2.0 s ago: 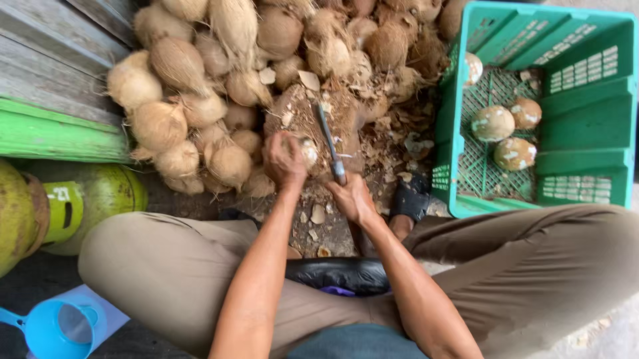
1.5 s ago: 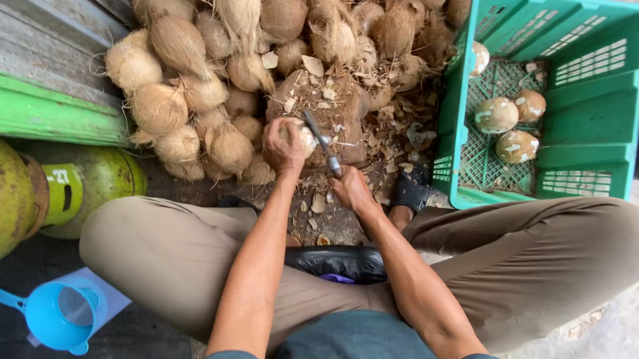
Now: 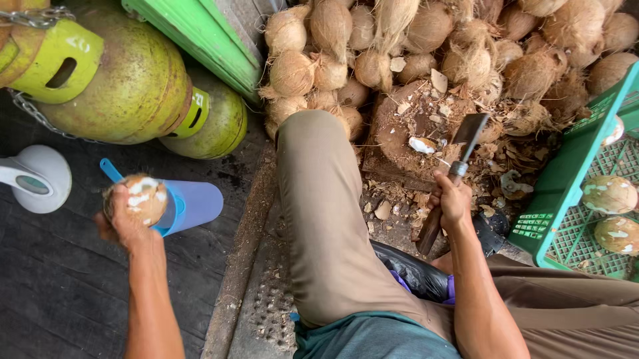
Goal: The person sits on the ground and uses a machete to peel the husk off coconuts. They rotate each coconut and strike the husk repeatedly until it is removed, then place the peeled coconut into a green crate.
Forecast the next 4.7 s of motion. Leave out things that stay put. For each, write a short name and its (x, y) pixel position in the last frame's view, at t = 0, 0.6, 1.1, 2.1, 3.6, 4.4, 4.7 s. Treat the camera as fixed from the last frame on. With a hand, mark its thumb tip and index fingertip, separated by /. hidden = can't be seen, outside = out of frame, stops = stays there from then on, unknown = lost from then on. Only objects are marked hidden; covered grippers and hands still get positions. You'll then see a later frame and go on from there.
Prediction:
partly peeled coconut: (138, 202) (132, 205) (126, 185) (122, 187) (437, 110) (416, 136) (421, 129)
machete with wooden handle: (458, 170) (465, 164) (420, 182) (462, 162) (436, 173) (468, 162) (483, 152)
left hand: (116, 183)/(117, 184) (154, 199)/(119, 204) (145, 186)/(111, 186) (140, 197)/(110, 190) (459, 104)/(426, 82) (423, 107)/(415, 119) (425, 108)/(418, 118)
right hand: (436, 172)/(440, 181) (441, 169)/(445, 179) (409, 193)/(414, 204) (446, 166)/(444, 176) (424, 181)/(422, 187) (457, 164)/(452, 175) (464, 160)/(458, 172)

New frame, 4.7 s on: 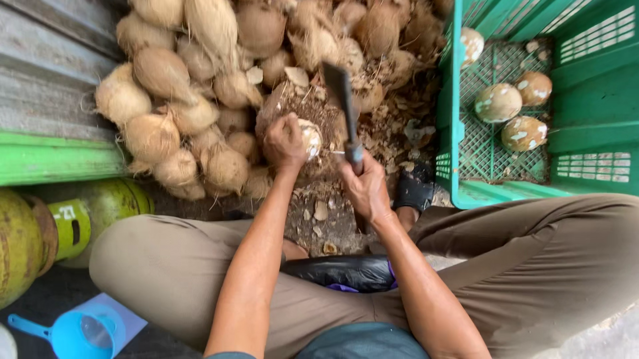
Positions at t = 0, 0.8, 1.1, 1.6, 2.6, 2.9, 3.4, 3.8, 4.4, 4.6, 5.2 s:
partly peeled coconut: (302, 140) (304, 146) (300, 151) (307, 153) (307, 148) (304, 154) (309, 152) (304, 156) stops
machete with wooden handle: (352, 148) (365, 146) (336, 171) (346, 172) (344, 164) (343, 169) (339, 166) (333, 173) (342, 173) (340, 176) (335, 175)
left hand: (291, 121)/(294, 130) (296, 127)/(298, 137) (296, 125)/(297, 137) (290, 126)/(295, 134) (296, 130)/(299, 143) (291, 132)/(298, 143) (291, 123)/(296, 139) (292, 127)/(298, 136) (293, 127)/(294, 143) (306, 133)/(284, 142) (287, 133)/(288, 145)
right hand: (339, 166)/(343, 177) (343, 162)/(347, 178) (328, 179)/(334, 194) (331, 176)/(343, 187) (332, 175)/(339, 187) (341, 182)/(346, 188) (329, 175)/(336, 188) (328, 179)/(334, 190) (336, 183)/(342, 191) (335, 184)/(342, 184) (324, 185)/(338, 199)

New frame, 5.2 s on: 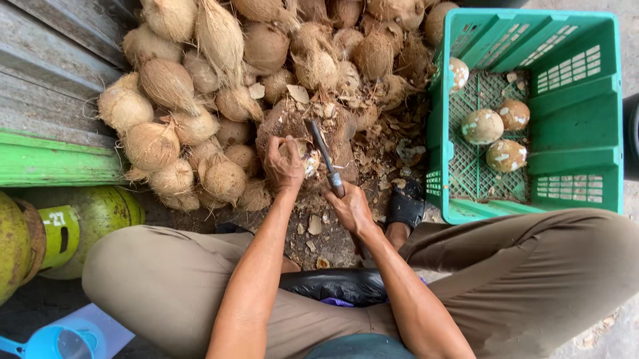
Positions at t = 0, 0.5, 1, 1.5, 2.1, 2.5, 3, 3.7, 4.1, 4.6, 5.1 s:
machete with wooden handle: (334, 177) (338, 172) (335, 173) (333, 175) (338, 172) (337, 173) (340, 165) (349, 164) (344, 166) (330, 169) (331, 179)
left hand: (289, 135)/(288, 147) (290, 140)/(289, 149) (294, 134)/(291, 145) (291, 140)/(289, 146) (285, 132)/(284, 145) (289, 133)/(287, 144) (275, 134)/(269, 143) (284, 130)/(286, 141) (283, 133)/(285, 143) (282, 127)/(285, 135) (284, 122)/(286, 133)
right hand: (323, 187)/(337, 201) (334, 189)/(339, 196) (328, 186)/(334, 196) (325, 189)/(335, 201) (332, 188)/(332, 196) (330, 185)/(335, 194) (328, 181)/(340, 191) (329, 179)/(337, 195) (325, 179)/(330, 194) (324, 178)/(324, 187) (319, 182)/(334, 195)

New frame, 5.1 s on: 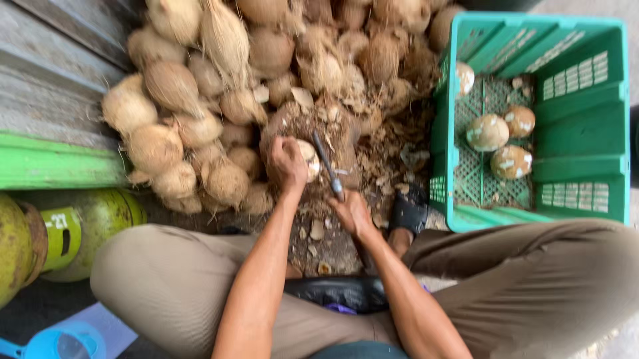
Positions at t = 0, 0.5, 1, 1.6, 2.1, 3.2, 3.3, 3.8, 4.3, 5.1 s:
left hand: (291, 127)/(292, 138) (289, 133)/(288, 141) (287, 136)/(291, 154) (288, 134)/(287, 151) (290, 137)/(291, 156) (297, 132)/(278, 141) (304, 127)/(276, 139) (296, 136)/(289, 145) (294, 134)/(287, 144) (304, 130)/(284, 138)
right hand: (324, 187)/(339, 200) (327, 194)/(332, 204) (338, 193)/(340, 201) (333, 193)/(337, 203) (341, 192)/(346, 199) (343, 196)/(349, 204) (335, 195)/(344, 204) (331, 188)/(342, 204) (328, 197)/(328, 203) (335, 185)/(340, 194)

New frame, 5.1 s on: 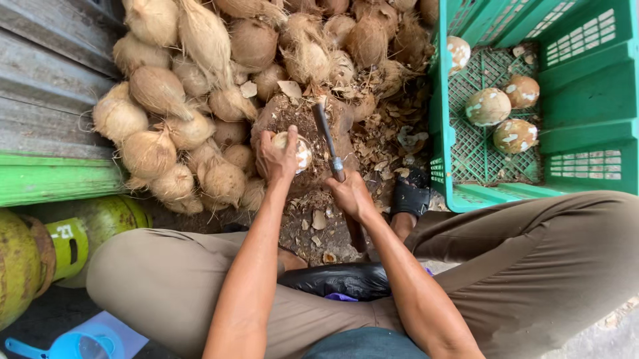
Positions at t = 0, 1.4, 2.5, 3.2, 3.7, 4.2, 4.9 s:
machete with wooden handle: (336, 165) (334, 178) (349, 157) (333, 175) (331, 177) (336, 173) (332, 177)
left hand: (292, 120)/(273, 130) (285, 130)/(281, 145) (283, 134)/(279, 148) (285, 135)/(281, 147) (281, 131)/(279, 143) (298, 136)/(281, 143) (283, 132)/(278, 140)
right hand: (326, 174)/(333, 183) (329, 186)/(337, 194) (331, 176)/(332, 186) (322, 187)/(330, 197) (321, 186)/(326, 196) (324, 182)/(335, 194) (322, 190)/(332, 201)

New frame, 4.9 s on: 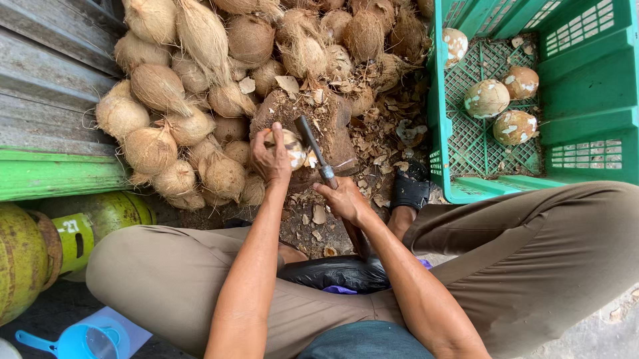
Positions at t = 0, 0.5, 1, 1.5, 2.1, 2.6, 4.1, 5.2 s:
machete with wooden handle: (326, 173) (329, 162) (321, 170) (319, 162) (323, 154) (321, 165) (328, 171) (328, 163)
right hand: (316, 185)/(327, 196) (316, 173)/(328, 185) (312, 182)/(315, 190) (311, 176)/(320, 187) (315, 175)/(317, 182) (313, 175)/(320, 183) (319, 190)/(325, 198) (318, 173)/(319, 179)

